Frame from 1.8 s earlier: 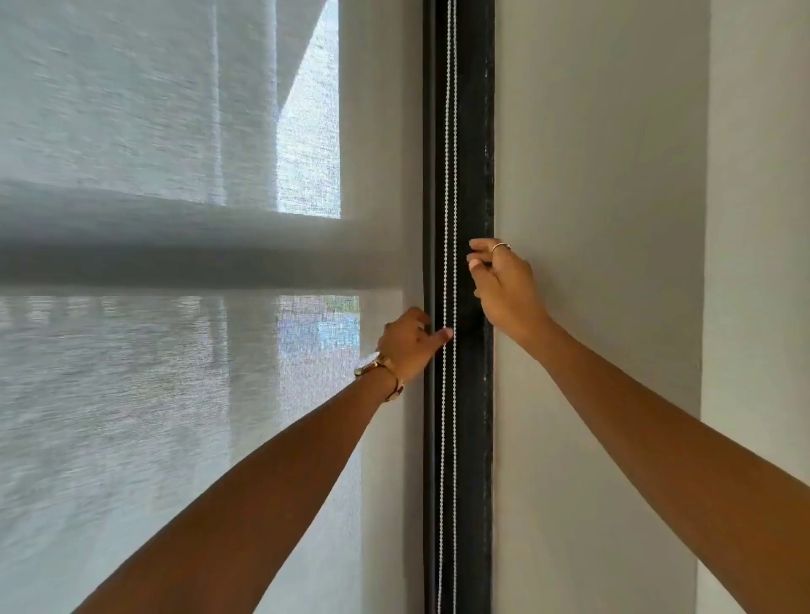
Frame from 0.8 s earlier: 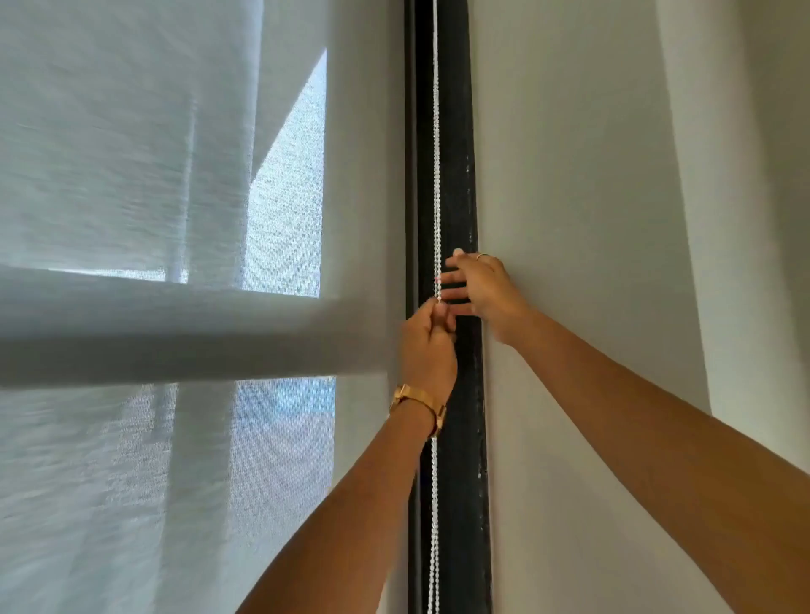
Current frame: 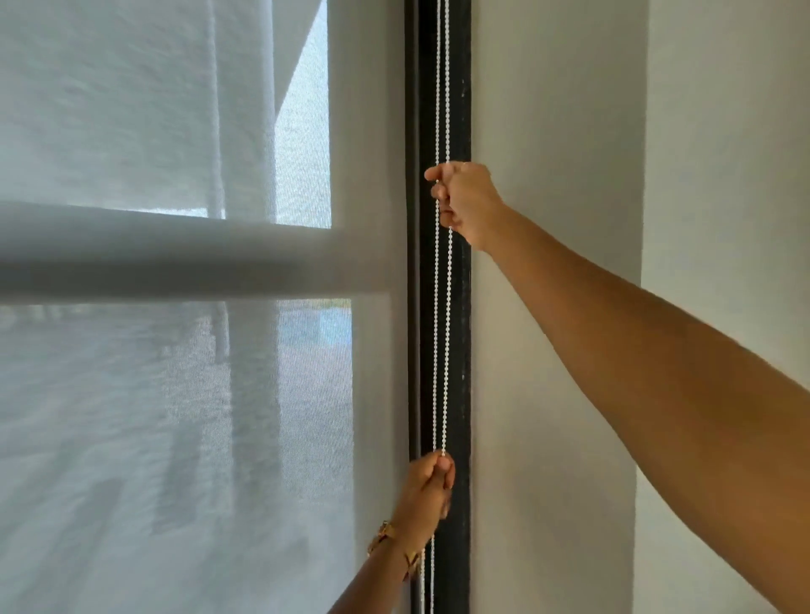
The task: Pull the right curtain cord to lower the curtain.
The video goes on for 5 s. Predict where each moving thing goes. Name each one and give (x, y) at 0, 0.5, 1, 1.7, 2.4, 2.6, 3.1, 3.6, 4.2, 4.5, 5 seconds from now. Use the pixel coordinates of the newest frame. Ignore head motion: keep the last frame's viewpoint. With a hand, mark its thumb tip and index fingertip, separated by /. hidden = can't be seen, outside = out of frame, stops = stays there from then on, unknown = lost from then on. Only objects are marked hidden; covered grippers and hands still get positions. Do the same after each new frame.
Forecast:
white beaded curtain cord: (447, 310) (474, 333) (416, 322) (383, 354) (393, 344) (384, 344) (393, 287) (419, 357) (433, 325) (428, 336) (400, 347)
grey roller blind: (202, 304) (162, 321) (144, 329) (71, 340) (95, 315) (101, 316) (140, 301) (143, 298) (155, 269) (166, 239) (168, 209)
left hand: (446, 456)/(453, 487) (436, 250)/(472, 269) (411, 211)/(436, 222) (385, 456)/(402, 482) (355, 167)/(387, 196) (381, 212)/(410, 228) (391, 289)/(404, 310) (416, 447)/(423, 468) (385, 301)/(410, 302) (396, 216)/(428, 228) (402, 325)/(413, 336)
right hand: (451, 181)/(428, 180) (472, 366)/(459, 366) (479, 399)/(446, 399) (384, 240)/(357, 242) (395, 423)/(374, 439) (392, 484)/(372, 510) (428, 339)/(388, 344) (418, 224)/(393, 227) (435, 312)/(418, 311) (423, 398)/(413, 409) (398, 488)/(370, 488)

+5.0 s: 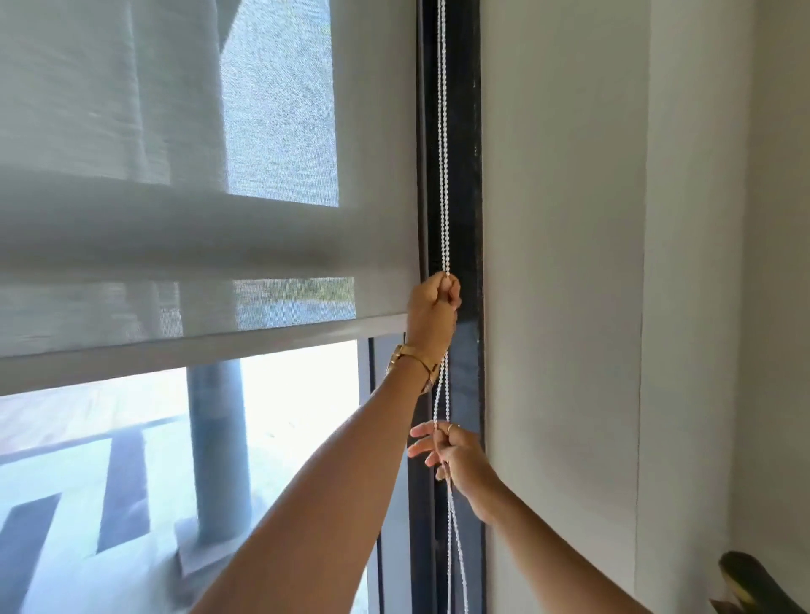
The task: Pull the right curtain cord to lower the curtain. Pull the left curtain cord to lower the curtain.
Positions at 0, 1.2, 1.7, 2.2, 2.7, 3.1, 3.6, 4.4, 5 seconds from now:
white beaded curtain cord: (445, 310) (468, 319) (469, 318) (463, 323) (496, 334) hidden hidden hidden hidden
grey roller blind: (209, 184) (215, 126) (202, 121) (202, 121) (202, 121) (202, 121) (202, 121) hidden hidden
left hand: (441, 292)/(459, 300) (463, 422)/(481, 443) (455, 416)/(468, 438) (448, 426)/(460, 436) (361, 416)/(352, 400) outside unknown
right hand: (438, 437)/(414, 440) (473, 303)/(461, 302) (471, 290)/(458, 301) (467, 325)/(454, 341) (469, 393)/(488, 360) outside/(147, 506) unknown

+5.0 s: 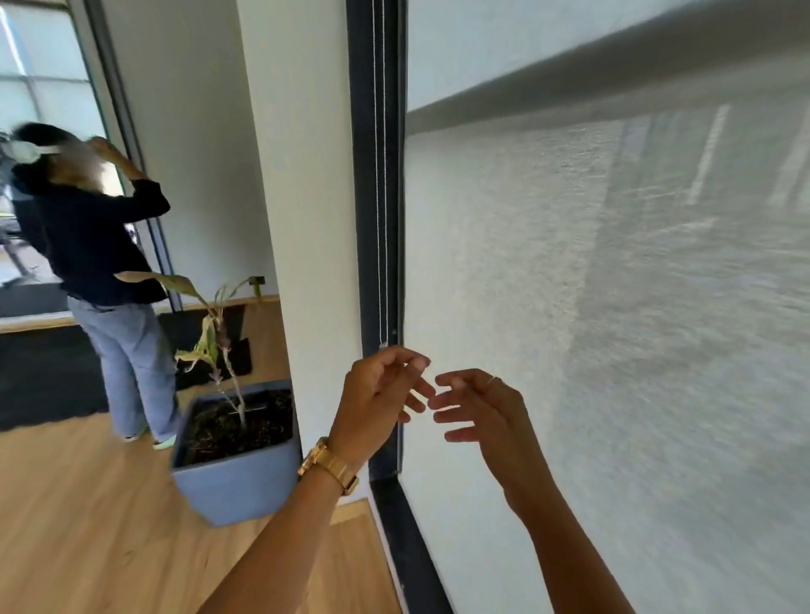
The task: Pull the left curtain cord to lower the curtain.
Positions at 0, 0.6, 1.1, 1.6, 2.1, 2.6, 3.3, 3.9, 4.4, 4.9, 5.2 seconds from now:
white beaded curtain cord with clear weight: (381, 184) (381, 184) (378, 186) (374, 194) (355, 181) (348, 161) (352, 144) (361, 156) (394, 176) (359, 138) (375, 152)
grey roller blind: (607, 291) (607, 291) (607, 291) (607, 291) (377, 193) (366, 168) (355, 138) (368, 150) (405, 166) (361, 136) (376, 142)
left hand: (421, 359)/(429, 362) (345, 239)/(350, 238) (358, 200)/(366, 194) (356, 204)/(364, 200) (333, 121)/(343, 131) (323, 38)/(330, 35) (347, 158)/(338, 166) (354, 199)/(365, 204) (347, 88)/(367, 90) (355, 135)/(344, 139) (366, 189)/(353, 191)
right hand: (455, 379)/(435, 384) (374, 229)/(363, 230) (371, 159)/(373, 160) (368, 147)/(361, 152) (360, 172)/(353, 169) (351, 183)/(337, 181) (348, 105)/(345, 116) (356, 149)/(347, 155) (371, 236)/(362, 238) (367, 161)/(365, 163) (351, 85)/(359, 87)

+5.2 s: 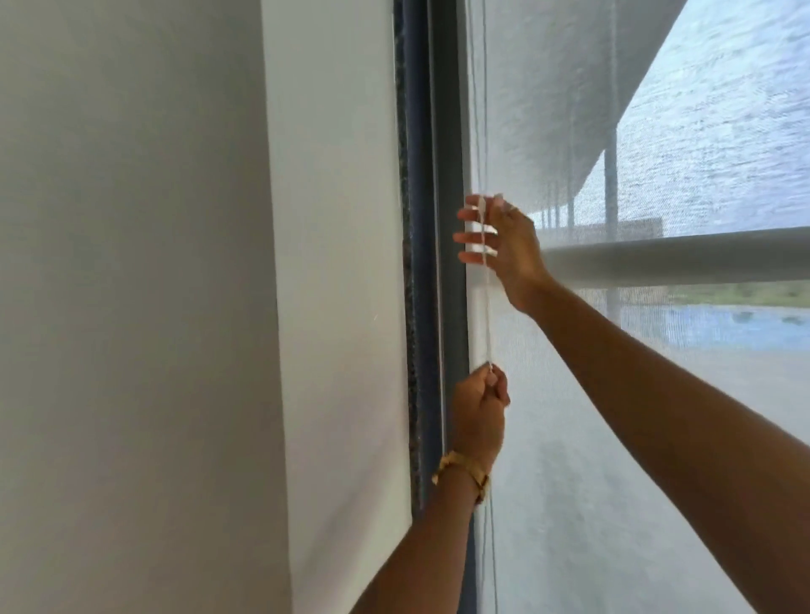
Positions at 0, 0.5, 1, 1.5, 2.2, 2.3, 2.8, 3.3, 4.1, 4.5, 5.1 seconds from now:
white beaded curtain cord with clear weight: (489, 317) (466, 303) (459, 310) (469, 291) (467, 321) (467, 324) (479, 305) (467, 295) (479, 312) (471, 314) (490, 305)
grey roller blind: (639, 304) (631, 292) (646, 301) (672, 275) (677, 237) (676, 230) (676, 190) (681, 165) (633, 146) (639, 129) (668, 118)
left hand: (487, 387)/(503, 399) (485, 484)/(502, 503) (456, 245)/(469, 238) (464, 256)/(483, 271) (475, 436)/(492, 466) (482, 444)/(502, 472) (459, 207)/(472, 220) (463, 224)/(496, 225) (476, 373)/(501, 383) (469, 404)/(492, 420) (460, 192)/(492, 208)
right hand: (494, 200)/(467, 206) (474, 277)/(461, 277) (468, 389)/(460, 403) (495, 357)/(459, 381) (480, 217)/(458, 212) (486, 243)/(476, 235) (484, 356)/(479, 366) (471, 434)/(461, 444) (480, 209)/(450, 209) (480, 282)/(465, 258) (501, 272)/(499, 259)

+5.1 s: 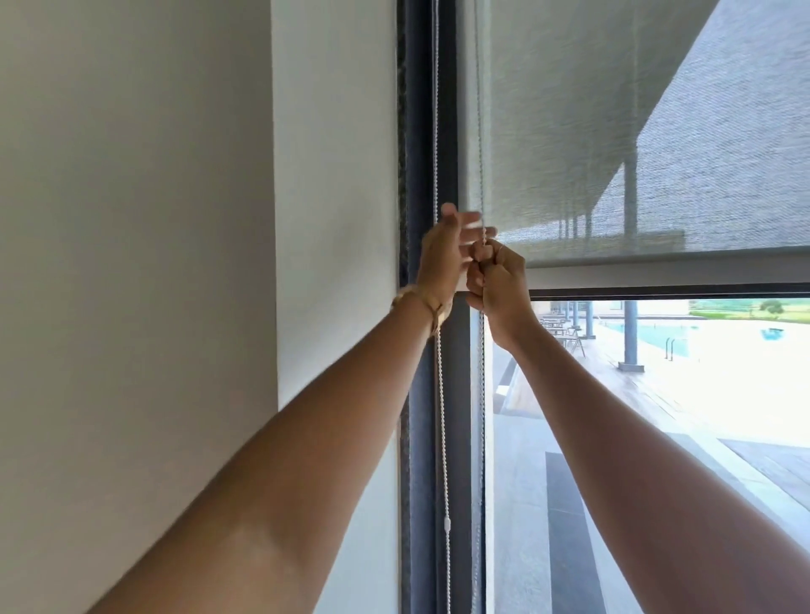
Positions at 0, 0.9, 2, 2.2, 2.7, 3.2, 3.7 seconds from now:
white beaded curtain cord with clear weight: (471, 310) (469, 310) (426, 300) (429, 309) (434, 308) (433, 308) (429, 303)
grey roller blind: (635, 144) (675, 126) (628, 132) (625, 139) (624, 144) (627, 139) (643, 123)
left hand: (446, 207)/(478, 222) (459, 197)/(485, 205) (421, 232)/(442, 250) (406, 237)/(425, 246) (409, 229)/(425, 238) (411, 243)/(426, 252) (399, 269)/(421, 264)
right hand: (483, 280)/(478, 269) (468, 285)/(448, 294) (435, 322)/(418, 318) (455, 343)/(440, 343) (465, 359)/(443, 353) (450, 369)/(441, 373) (458, 383)/(437, 385)

